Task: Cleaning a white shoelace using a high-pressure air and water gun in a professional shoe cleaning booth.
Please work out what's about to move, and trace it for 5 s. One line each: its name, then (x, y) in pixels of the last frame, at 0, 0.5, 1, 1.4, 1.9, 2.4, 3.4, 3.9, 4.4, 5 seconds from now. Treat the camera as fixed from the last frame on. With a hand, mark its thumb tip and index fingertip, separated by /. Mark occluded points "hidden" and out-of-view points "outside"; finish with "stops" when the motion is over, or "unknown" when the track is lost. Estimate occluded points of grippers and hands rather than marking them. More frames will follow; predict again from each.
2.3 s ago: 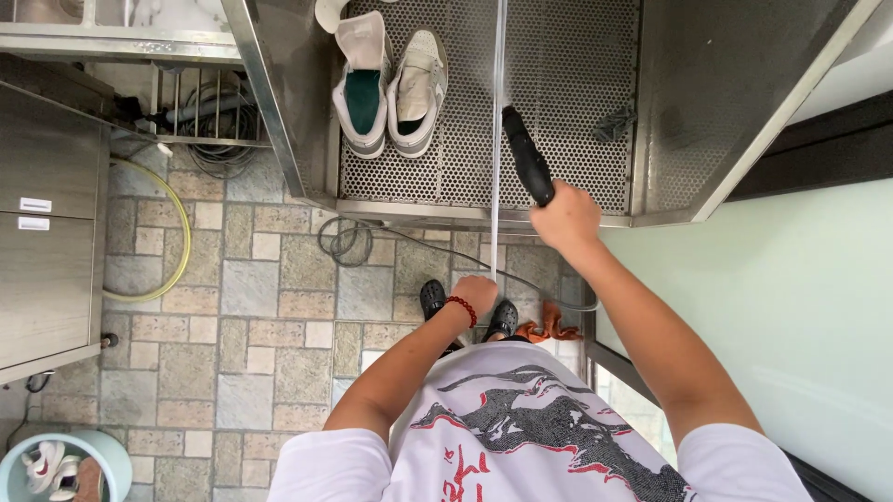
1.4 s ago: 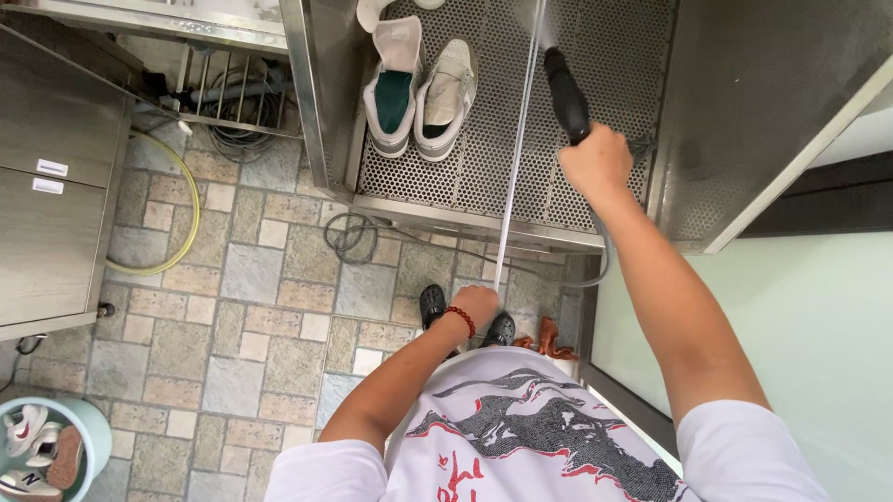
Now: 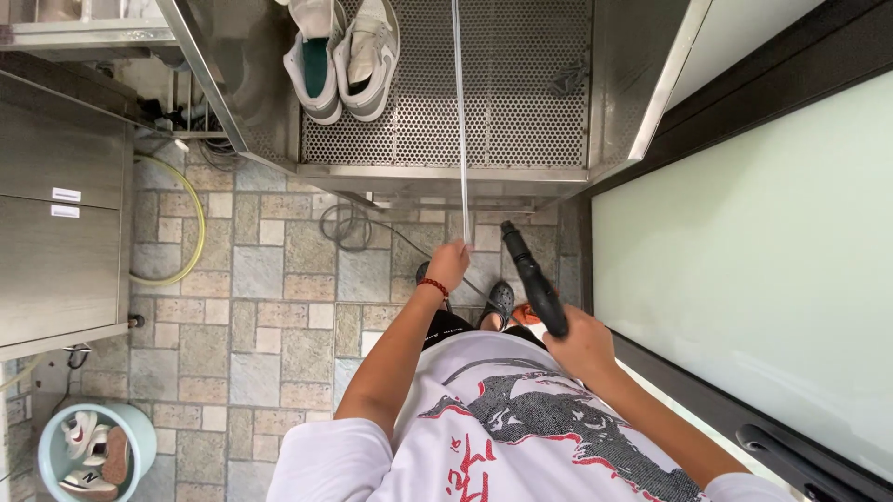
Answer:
black spray gun with yellow trigger: (537, 286) (551, 243) (519, 180) (502, 159) (542, 44) (579, 5) (590, 30) stops
white shoelaces: (462, 123) (445, 115) (455, 76) (430, 33) outside outside outside outside outside (460, 27)
left hand: (466, 249)/(462, 254) (440, 226)/(451, 228) (461, 205)/(461, 204) (427, 191)/(429, 165) (330, 118)/(339, 110) (293, 27)/(303, 18) (414, 9)/outside (412, 32)/(413, 21) (417, 140)/(416, 147) (394, 201)/(398, 208)
right hand: (550, 333)/(556, 317) (563, 298)/(569, 284) (487, 211)/(495, 204) (467, 190)/(468, 169) (502, 16)/(504, 29) outside outside outside outside outside

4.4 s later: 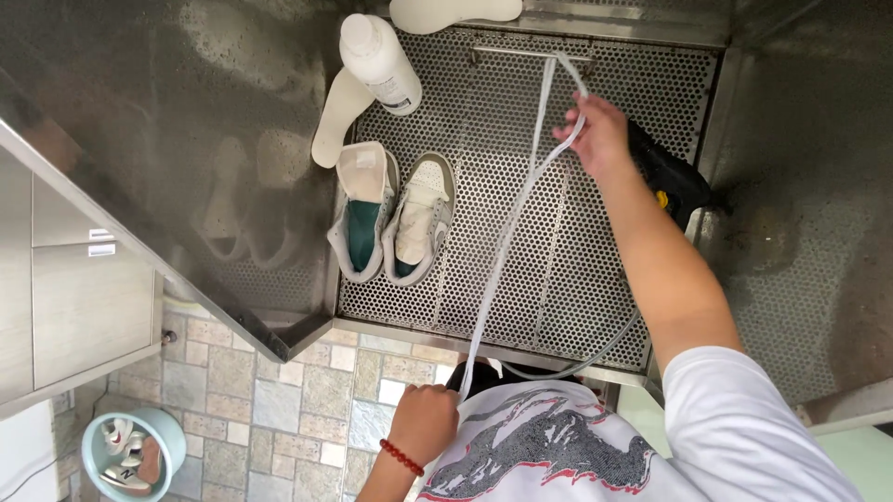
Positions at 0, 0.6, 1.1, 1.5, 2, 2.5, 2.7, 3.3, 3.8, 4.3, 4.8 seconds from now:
white shoelaces: (508, 230) (524, 227) (538, 221) (500, 274) (481, 306) (507, 308) (520, 313) (535, 308) (507, 316) (502, 338) (489, 335)
left hand: (448, 411)/(446, 415) (417, 402)/(421, 403) (420, 401)/(420, 397) (414, 414)/(419, 397) (410, 438)/(418, 421) (458, 380)/(466, 387) (443, 384)/(449, 384) (446, 384)/(456, 385) (461, 395)/(466, 407) (451, 403)/(452, 420) (460, 422)/(462, 437)
right hand: (582, 99)/(571, 97) (554, 179)/(548, 188) (520, 283)/(517, 297) (470, 350)/(460, 363) (459, 382)/(449, 402) (476, 405)/(468, 425) (491, 409)/(482, 429) (518, 424)/(507, 426) (479, 421)/(466, 423) (480, 420)/(461, 414) (473, 411)/(459, 398)

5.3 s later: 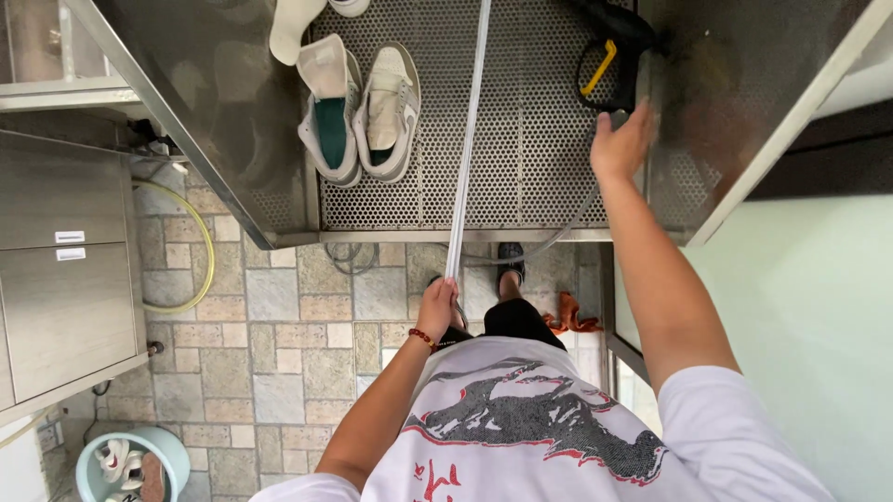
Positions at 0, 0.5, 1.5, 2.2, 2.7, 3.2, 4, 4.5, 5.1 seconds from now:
black spray gun with yellow trigger: (617, 42) (602, 12) (502, 305) (489, 248) (488, 200) (487, 117) (489, 65) (492, 34) (499, 44)
white shoelaces: (469, 146) (475, 118) (486, 179) (488, 173) (491, 165) (489, 145) (482, 132) stops
left hand: (450, 278)/(455, 296) (460, 275)/(468, 292) (483, 288)/(484, 306) (479, 289)/(480, 308) (478, 288)/(481, 306) stops
right hand: (602, 112)/(646, 90) (592, 65)/(610, 47) (503, 361)/(522, 324) (494, 301)/(511, 261) (494, 257)/(509, 214) (500, 173)/(507, 129) (503, 125)/(511, 81) (507, 93)/(511, 64) (516, 98)/(520, 75)

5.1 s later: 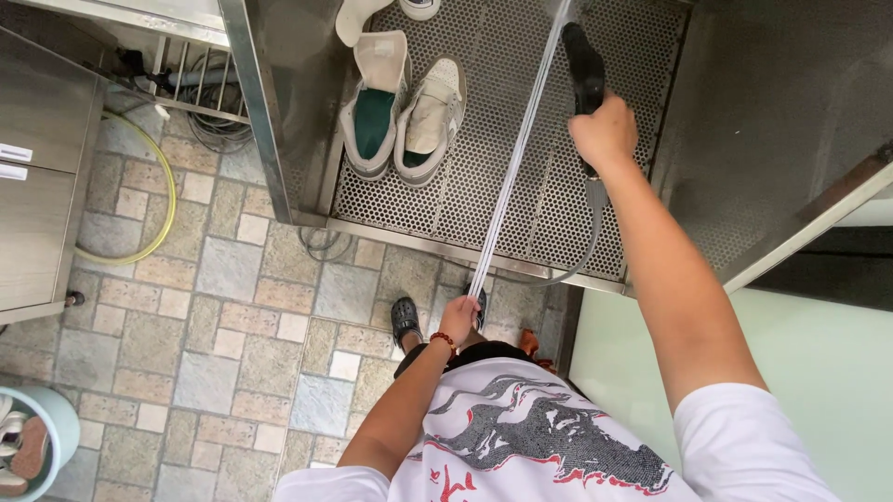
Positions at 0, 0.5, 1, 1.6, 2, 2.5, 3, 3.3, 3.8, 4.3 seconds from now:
black spray gun with yellow trigger: (585, 72) (565, 147) (539, 220) (501, 330) (493, 379) (672, 174) (657, 138) stops
white shoelaces: (520, 146) (519, 164) (514, 181) (508, 198) (506, 196) (516, 171) (563, 148) (571, 160) (603, 121) (651, 95)
left hand: (472, 297)/(477, 311) (475, 299)/(478, 313) (472, 300)/(475, 315) (469, 304)/(470, 318) (466, 303)/(466, 318) (463, 301)/(465, 317) (509, 301)/(513, 317) (534, 297)/(538, 314) (473, 286)/(476, 302) (476, 239)/(480, 254)
right hand: (583, 126)/(589, 107) (566, 198)/(573, 179) (536, 275)/(546, 252) (501, 385)/(515, 344) (499, 434)/(513, 388) (643, 204)/(668, 191) (637, 168)/(675, 152) (547, 192)/(537, 193) (574, 207)/(566, 209) (671, 188)/(654, 192)

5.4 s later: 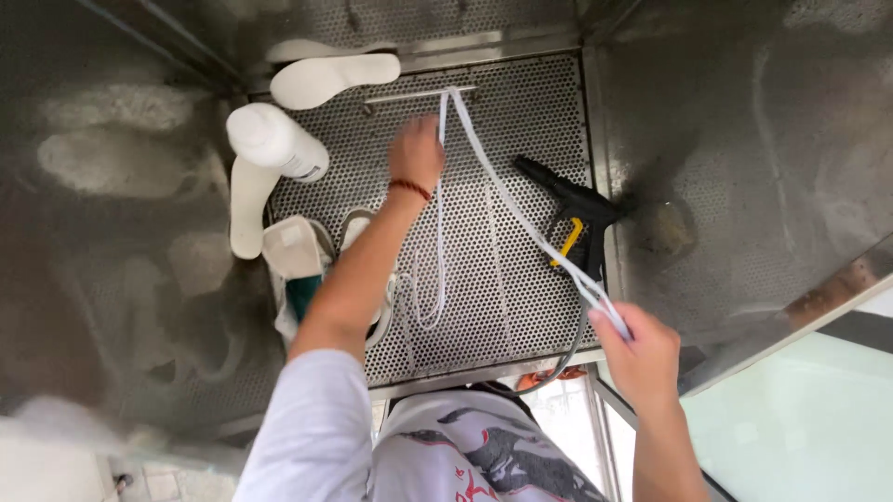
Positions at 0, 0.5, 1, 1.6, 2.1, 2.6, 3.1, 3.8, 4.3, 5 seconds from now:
white shoelaces: (491, 174) (515, 175) (509, 174) (511, 186) (511, 192) (500, 208) (482, 197) (485, 215) (465, 224) (471, 235)
left hand: (435, 138)/(434, 121) (452, 103)/(455, 101) (450, 109)/(452, 105) (458, 104)/(454, 112) (455, 99)/(460, 104) (446, 101)/(449, 105) (424, 125)/(420, 124) (442, 145)/(440, 144) (427, 145)/(414, 129) (442, 140)/(446, 132)
right hand: (596, 314)/(604, 305) (661, 318)/(651, 317) (665, 329)/(650, 337) (619, 337)/(610, 355) (617, 350)/(608, 365) (609, 355)/(584, 367) (565, 355)/(557, 376) (561, 378)/(540, 388) (507, 367)/(497, 380) (524, 390)/(510, 402)

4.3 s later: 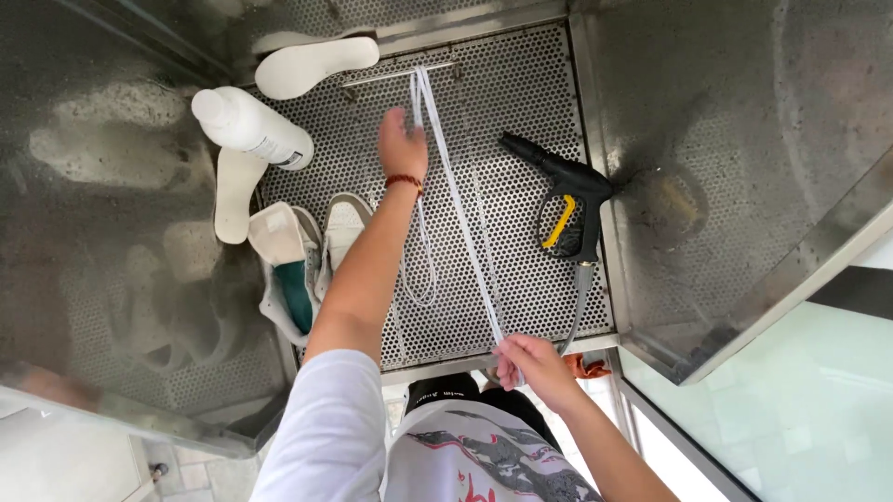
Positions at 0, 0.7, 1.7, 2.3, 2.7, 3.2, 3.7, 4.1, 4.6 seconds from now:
white shoelaces: (456, 202) (464, 214) (460, 216) (452, 200) (446, 193) (439, 180) (445, 210) (452, 241) (485, 263)
left hand: (417, 126)/(403, 110) (432, 120)/(435, 113) (447, 147)/(455, 162) (447, 164)/(459, 177) (445, 172)/(459, 183) (446, 202)/(460, 206) (446, 285)/(454, 280) (455, 329)/(461, 323) (467, 358)/(475, 355)
right hand: (505, 343)/(495, 358) (522, 366)/(508, 378) (508, 359)/(500, 373) (522, 351)/(513, 356) (478, 190)/(489, 169) (431, 148)/(424, 168) (448, 207)/(437, 223) (459, 263)/(445, 283) (490, 292)/(480, 303)

